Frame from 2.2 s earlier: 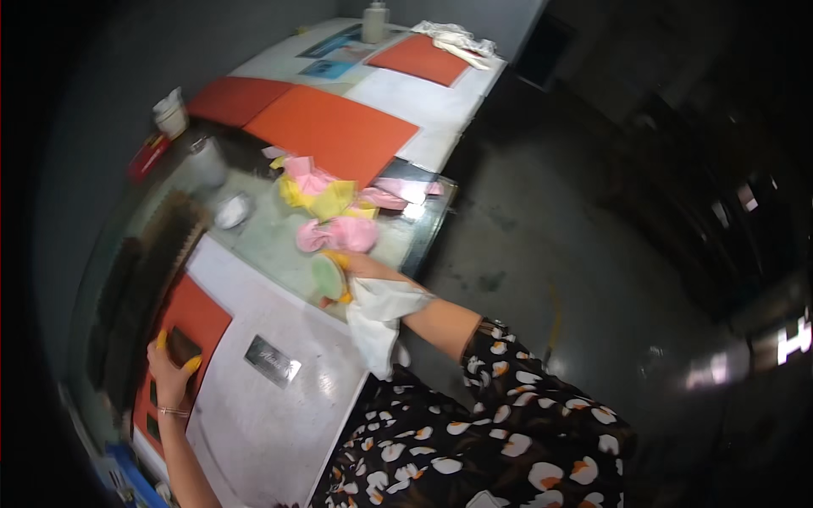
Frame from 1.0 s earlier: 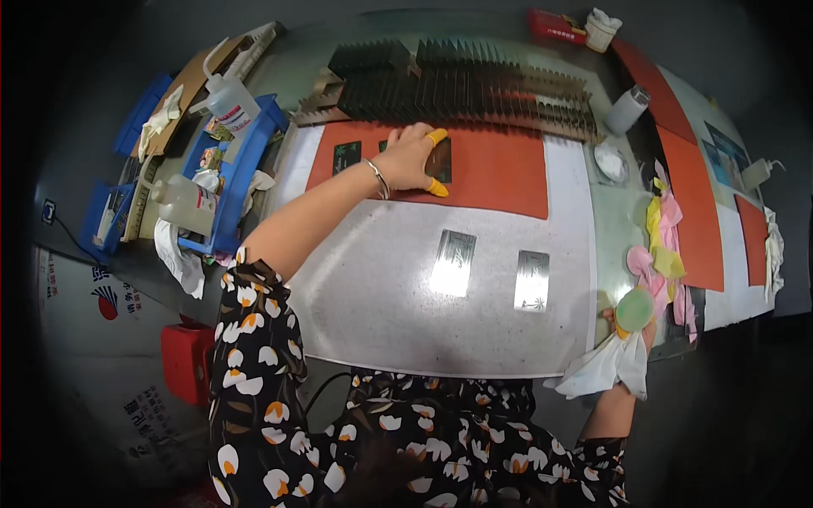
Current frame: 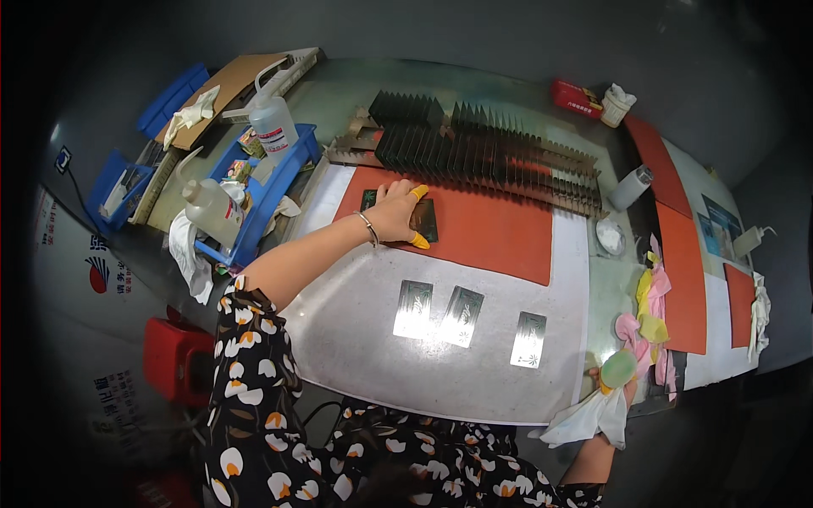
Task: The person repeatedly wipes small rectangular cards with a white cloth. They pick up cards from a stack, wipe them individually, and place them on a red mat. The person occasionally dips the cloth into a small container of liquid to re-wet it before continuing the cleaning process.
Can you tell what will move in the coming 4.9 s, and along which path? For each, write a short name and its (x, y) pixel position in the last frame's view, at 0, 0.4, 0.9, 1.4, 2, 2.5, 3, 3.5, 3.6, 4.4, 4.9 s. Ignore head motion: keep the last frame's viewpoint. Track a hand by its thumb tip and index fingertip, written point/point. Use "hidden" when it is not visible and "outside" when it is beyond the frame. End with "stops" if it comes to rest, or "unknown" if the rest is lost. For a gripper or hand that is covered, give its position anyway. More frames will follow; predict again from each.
white cloth with green pad: (600, 406) (601, 411) (605, 408) (597, 390) (414, 255) (270, 185) (269, 186) (348, 233) (464, 305) (576, 413) (534, 372)
shiny printed metal card: (426, 220) (385, 265) (365, 295) stops
shiny printed metal card: (368, 199) (368, 199) (380, 211) (378, 226) (321, 295) stops
left hand: (421, 247)/(424, 190) (393, 296)/(398, 231) (377, 238)/(384, 182) (375, 243)/(368, 207) (300, 310)/(278, 260) (246, 216)/(219, 197) (237, 224)/(222, 207) (227, 221)/(210, 203) (216, 227)/(189, 209) (494, 414)/(511, 377) (497, 418)/(511, 376)
right hand: (628, 366)/(615, 365) (631, 369)/(615, 366) (627, 363)/(614, 358) (610, 348)/(606, 339) (383, 205)/(371, 197) (242, 135)/(231, 140) (238, 132)/(222, 138) (317, 148)/(301, 163) (435, 227)/(421, 232) (580, 353)/(589, 349) (530, 315)/(541, 309)

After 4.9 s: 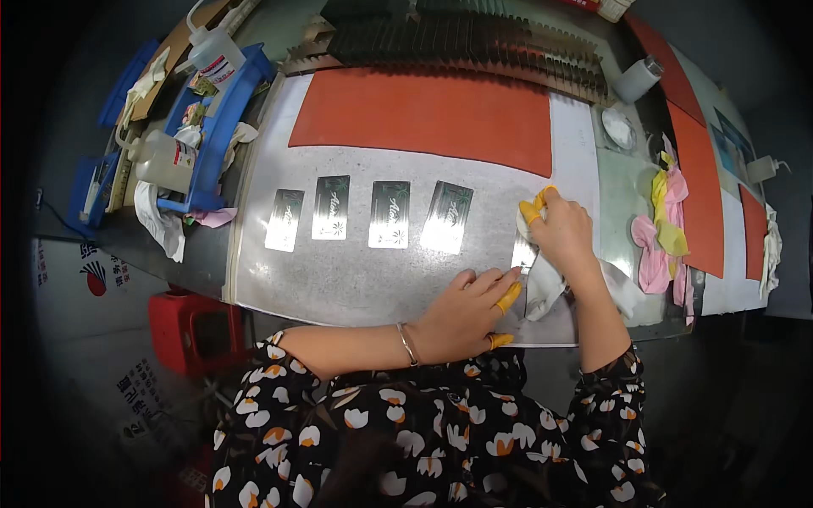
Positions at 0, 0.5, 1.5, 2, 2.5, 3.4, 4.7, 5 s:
white cloth with green pad: (541, 279) (536, 331) (475, 259) (473, 318) (433, 239) (383, 228) (334, 261) (404, 254)
left hand: (502, 337)/(514, 286) (442, 317)/(462, 276) (420, 314)/(427, 265) (388, 315)/(398, 270) (377, 306)/(380, 259) (339, 290)/(332, 248) (286, 281)/(281, 256) (257, 257)/(249, 229)
right hand: (532, 213)/(545, 205) (525, 267)/(542, 264) (450, 195)/(466, 185) (446, 254)/(463, 245) (399, 180)/(416, 169) (346, 175)/(362, 162) (295, 207)/(305, 198) (293, 274)/(301, 261)

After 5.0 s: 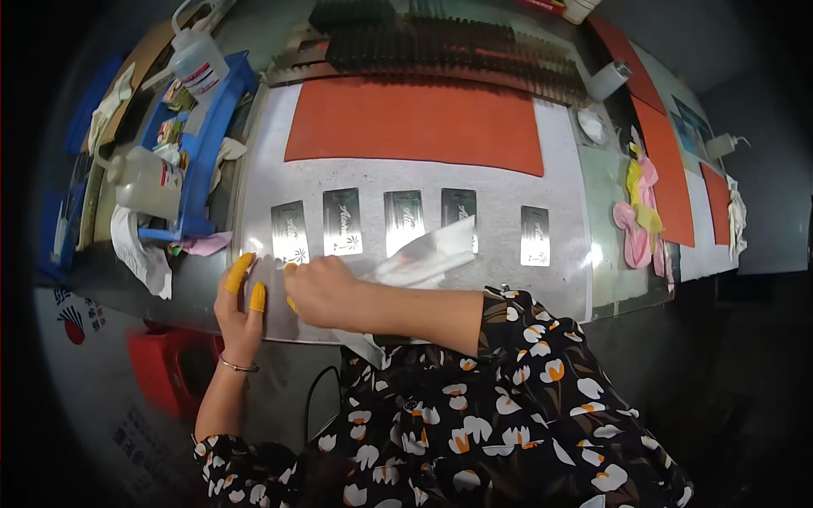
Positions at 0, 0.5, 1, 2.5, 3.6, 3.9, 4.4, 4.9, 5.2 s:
white cloth with green pad: (413, 264) (594, 347) (584, 321) (585, 322) (588, 319) (585, 322) (588, 320) stops
shiny printed metal card: (535, 236) (535, 236) (542, 256) (523, 233) stops
shiny printed metal card: (404, 221) (404, 221) (404, 221) (412, 246) (421, 224) (411, 222) stops
shiny printed metal card: (290, 232) (290, 232) (290, 232) (290, 232) (290, 232) (290, 232) (290, 232) (289, 240) (291, 252)
left hand: (260, 285)/(248, 255) (505, 271)/(518, 203) (527, 272)/(549, 227) (406, 277)/(418, 201) (407, 262)/(418, 197) (352, 272)/(351, 188) (356, 258)/(357, 188) (291, 274)/(293, 197) (295, 271)/(298, 214)
right hand: (301, 298)/(306, 284) (571, 294)/(576, 296) (597, 268)/(594, 268) (599, 270)/(597, 267) (603, 268)/(600, 263) (605, 270)/(601, 265) (606, 265)/(602, 264) (610, 268)/(606, 267) (612, 264)/(608, 263)

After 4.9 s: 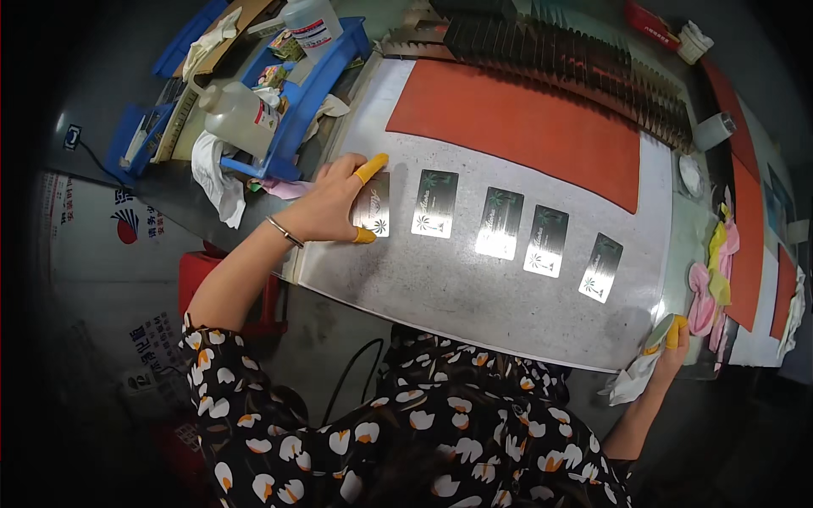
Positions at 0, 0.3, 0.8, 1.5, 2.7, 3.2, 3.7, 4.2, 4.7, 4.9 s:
white cloth with green pad: (639, 368) (640, 368) (629, 369) (593, 328) (556, 355) (522, 285) (496, 267) (465, 305) (427, 219) (421, 256)
shiny printed metal card: (373, 204) (371, 216) (388, 196) (380, 199) stops
left hand: (366, 237)/(387, 164) (370, 235)/(389, 181) (401, 239)/(408, 174) (534, 344)/(566, 307) (461, 310)/(481, 266) (460, 314)/(473, 271) (408, 289)/(415, 246) (397, 287)/(402, 251) (368, 271)/(371, 239) (367, 273)/(371, 244)
right hand: (671, 324)/(667, 321) (674, 320)/(670, 318) (650, 310)/(650, 312) (592, 261)/(605, 262) (530, 285)/(545, 274) (497, 219)/(516, 212) (451, 201)/(470, 189) (431, 242)/(453, 235) (389, 165)/(408, 155) (386, 194)/(402, 187)

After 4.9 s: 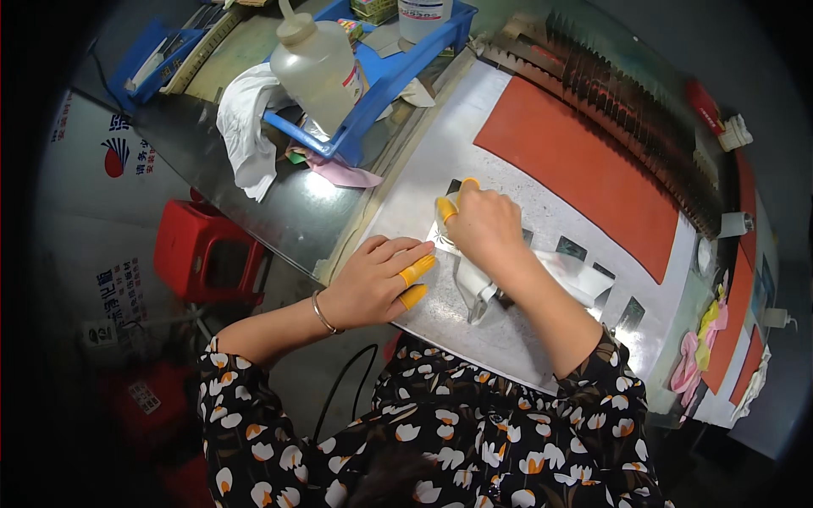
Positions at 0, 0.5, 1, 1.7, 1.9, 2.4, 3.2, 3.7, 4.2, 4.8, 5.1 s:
white cloth with green pad: (474, 282) (539, 371) (625, 402) stops
shiny printed metal card: (629, 319) (629, 319) (629, 319) (629, 319) (629, 319) (629, 319) (720, 196) hidden hidden hidden hidden
shiny printed metal card: (601, 284) (601, 284) (601, 284) (601, 284) (601, 284) (601, 284) (601, 284) (601, 284) (601, 284) (595, 307) (718, 183)
shiny printed metal card: (443, 222) (458, 213) (480, 220) (686, 138) (686, 138) hidden hidden hidden hidden hidden hidden
left hand: (415, 289)/(431, 261) (436, 255)/(462, 178) (468, 249)/(491, 170) (677, 148)/(688, 122) (677, 149)/(687, 124) (644, 319)/(674, 272) (702, 212)/(735, 177) (685, 149)/(691, 128) (698, 230)/(711, 199) (573, 330)/(612, 273) (703, 199)/(729, 162)
right hand: (452, 207)/(469, 204) (496, 317)/(508, 301) (651, 358)/(650, 361) (642, 371)/(649, 368) (643, 370)/(649, 368) (646, 362)/(649, 364) (644, 367)/(648, 367) (641, 372)/(647, 370) (652, 370)/(654, 368) (650, 367)/(651, 366) (646, 367)/(646, 368)

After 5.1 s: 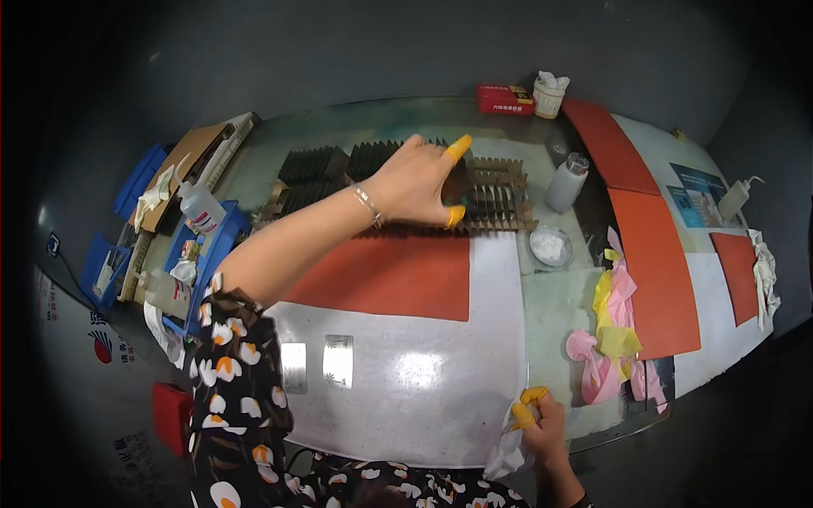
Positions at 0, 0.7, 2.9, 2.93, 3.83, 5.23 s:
shiny printed metal card: (456, 184) (468, 149) hidden hidden hidden hidden
shiny printed metal card: (338, 361) (338, 361) (482, 154) (483, 155) hidden hidden
shiny printed metal card: (293, 367) (293, 367) (293, 367) (293, 367) (293, 367) (328, 405)
left hand: (448, 214)/(458, 151) (470, 161)/(466, 140) (474, 169)/(477, 142) (475, 169)/(478, 141) (410, 170)/(416, 135) (341, 423)/(314, 355)
right hand: (512, 405)/(519, 405) (513, 411)/(520, 408) (509, 413)/(518, 409) (509, 413)/(518, 409) (535, 397)/(536, 394) (529, 404)/(533, 401)

